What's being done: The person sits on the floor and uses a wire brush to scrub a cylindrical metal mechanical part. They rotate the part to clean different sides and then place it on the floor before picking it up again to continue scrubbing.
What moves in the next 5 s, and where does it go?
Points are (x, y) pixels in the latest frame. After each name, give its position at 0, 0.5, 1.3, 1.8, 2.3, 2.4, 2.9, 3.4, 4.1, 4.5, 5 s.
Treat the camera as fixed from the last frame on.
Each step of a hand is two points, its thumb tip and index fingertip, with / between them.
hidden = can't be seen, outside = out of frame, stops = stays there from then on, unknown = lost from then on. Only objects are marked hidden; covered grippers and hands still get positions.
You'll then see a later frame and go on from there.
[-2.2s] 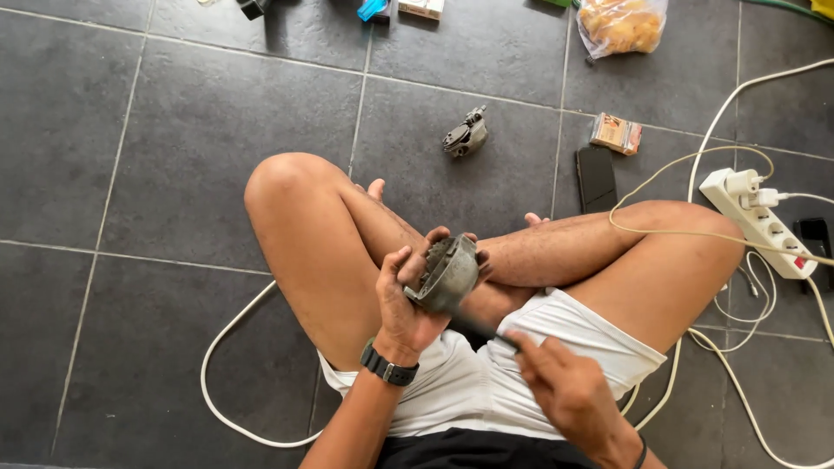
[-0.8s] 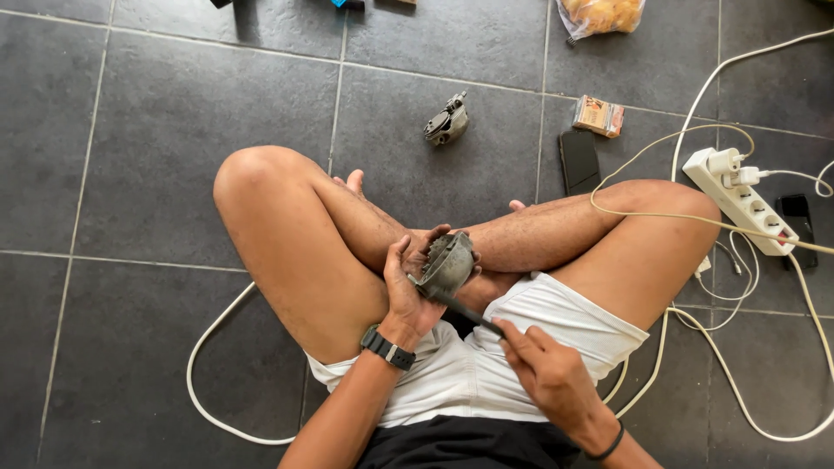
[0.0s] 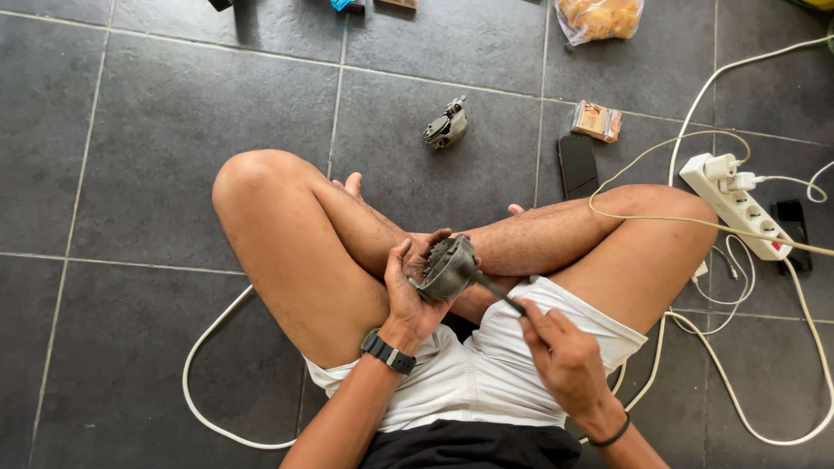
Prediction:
black wire brush: (503, 296) (504, 290) (492, 308) (477, 317) (479, 316) (505, 280) (503, 289) (492, 304) (484, 315) (498, 298) (482, 313)
right hand: (524, 328)/(524, 295) (526, 321)/(525, 290) (513, 339)/(507, 306) (501, 343)/(495, 311) (502, 341)/(495, 310) (527, 313)/(525, 282) (521, 321)/(519, 288) (515, 338)/(506, 304) (513, 347)/(507, 312) (518, 333)/(514, 299) (510, 345)/(506, 313)

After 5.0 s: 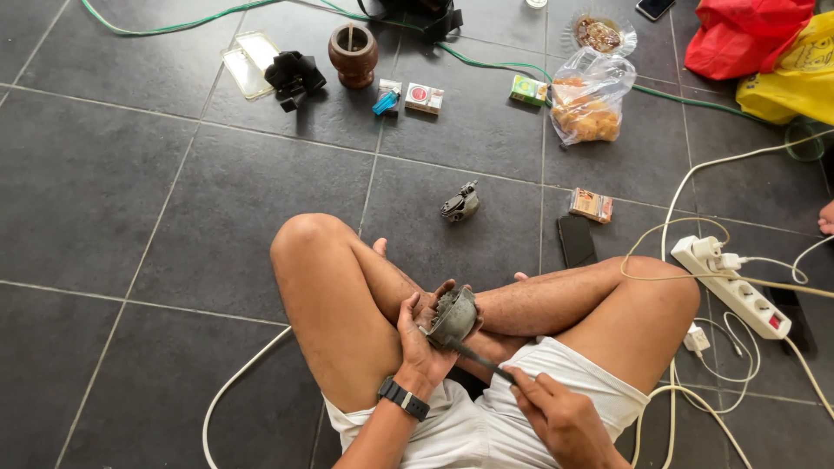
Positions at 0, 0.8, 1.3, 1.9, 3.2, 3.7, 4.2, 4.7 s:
black wire brush: (490, 365) (504, 343) (505, 347) (479, 368) (509, 344) stops
right hand: (516, 397)/(511, 365) (530, 377)/(524, 347) (526, 379)/(523, 348) (506, 395)/(499, 363) (528, 373)/(526, 343) (524, 367)/(522, 337) stops

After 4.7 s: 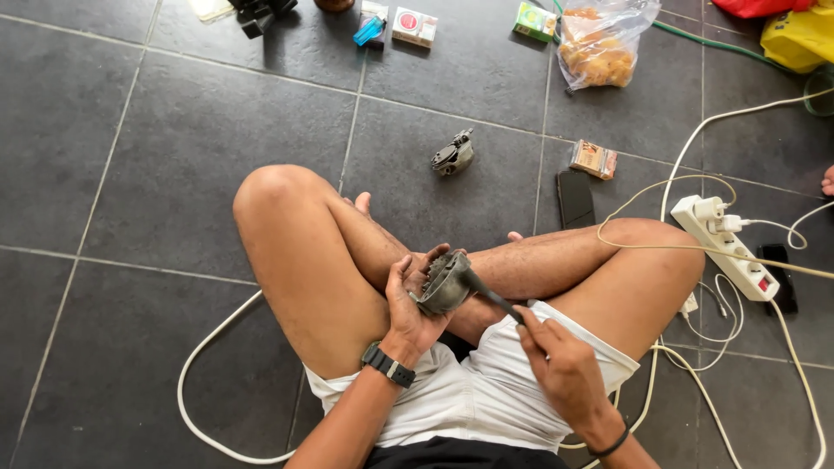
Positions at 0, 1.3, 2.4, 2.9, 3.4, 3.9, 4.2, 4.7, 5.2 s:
black wire brush: (503, 305) (482, 332) (500, 315) (504, 308) (504, 301) (503, 301) (480, 325) (472, 324) (474, 331)
right hand: (520, 334)/(521, 304) (507, 364)/(500, 333) (516, 346)/(510, 317) (522, 335)/(521, 306) (520, 331)/(521, 301) (519, 330)/(521, 300) (499, 353)/(497, 318) (493, 352)/(488, 319) (491, 356)/(487, 324)

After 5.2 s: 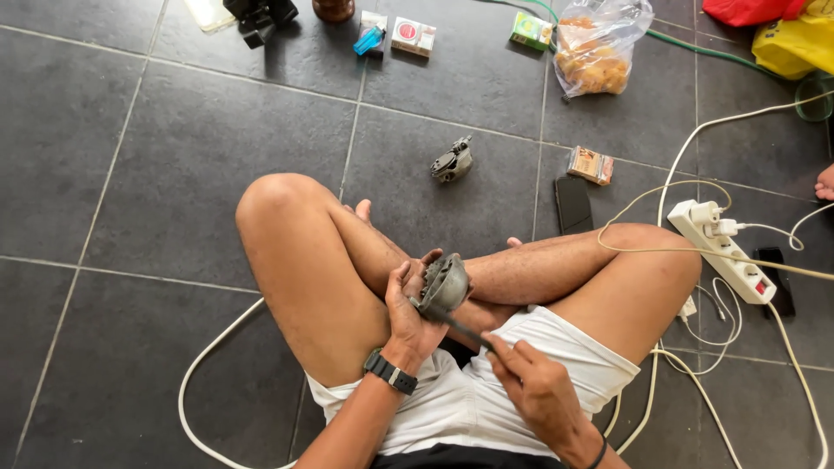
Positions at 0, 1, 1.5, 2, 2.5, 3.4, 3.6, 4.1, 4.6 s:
black wire brush: (473, 336) (497, 316) (502, 317) (494, 329) (495, 325) (507, 307) (493, 324) (499, 313) (498, 305)
right hand: (491, 361)/(486, 330) (513, 349)/(509, 317) (520, 348)/(514, 319) (513, 360)/(509, 328) (512, 355)/(506, 326) (524, 335)/(522, 306) (513, 354)/(505, 321) (516, 341)/(511, 308) (513, 331)/(512, 303)

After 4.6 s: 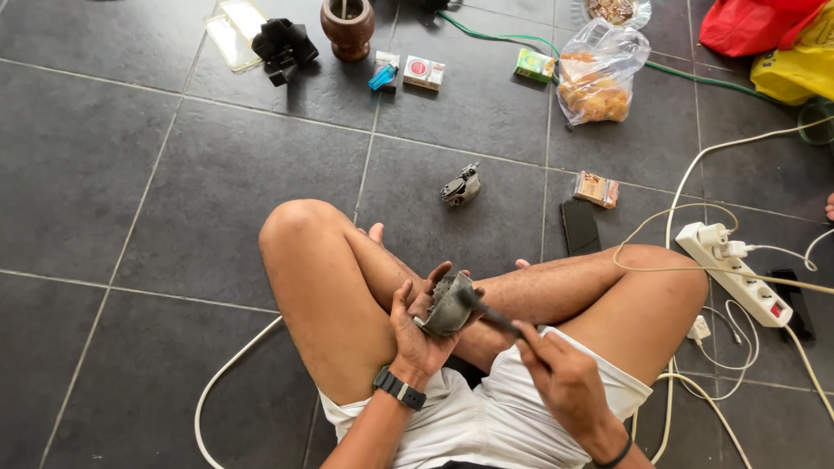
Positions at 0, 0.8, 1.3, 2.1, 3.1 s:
rounded gray metal housing: (448, 305) (449, 297) (455, 294) (476, 243) (446, 227)
black wire brush: (506, 323) (487, 336) (520, 310) (513, 226) (484, 268)
left hand: (413, 279)/(449, 266) (434, 281)/(458, 266) (437, 285)/(461, 263) (496, 277)/(479, 204) (468, 235)/(449, 204)
right hand: (521, 349)/(519, 321) (505, 361)/(506, 335) (528, 329)/(524, 318) (496, 253)/(505, 246) (503, 293)/(495, 265)

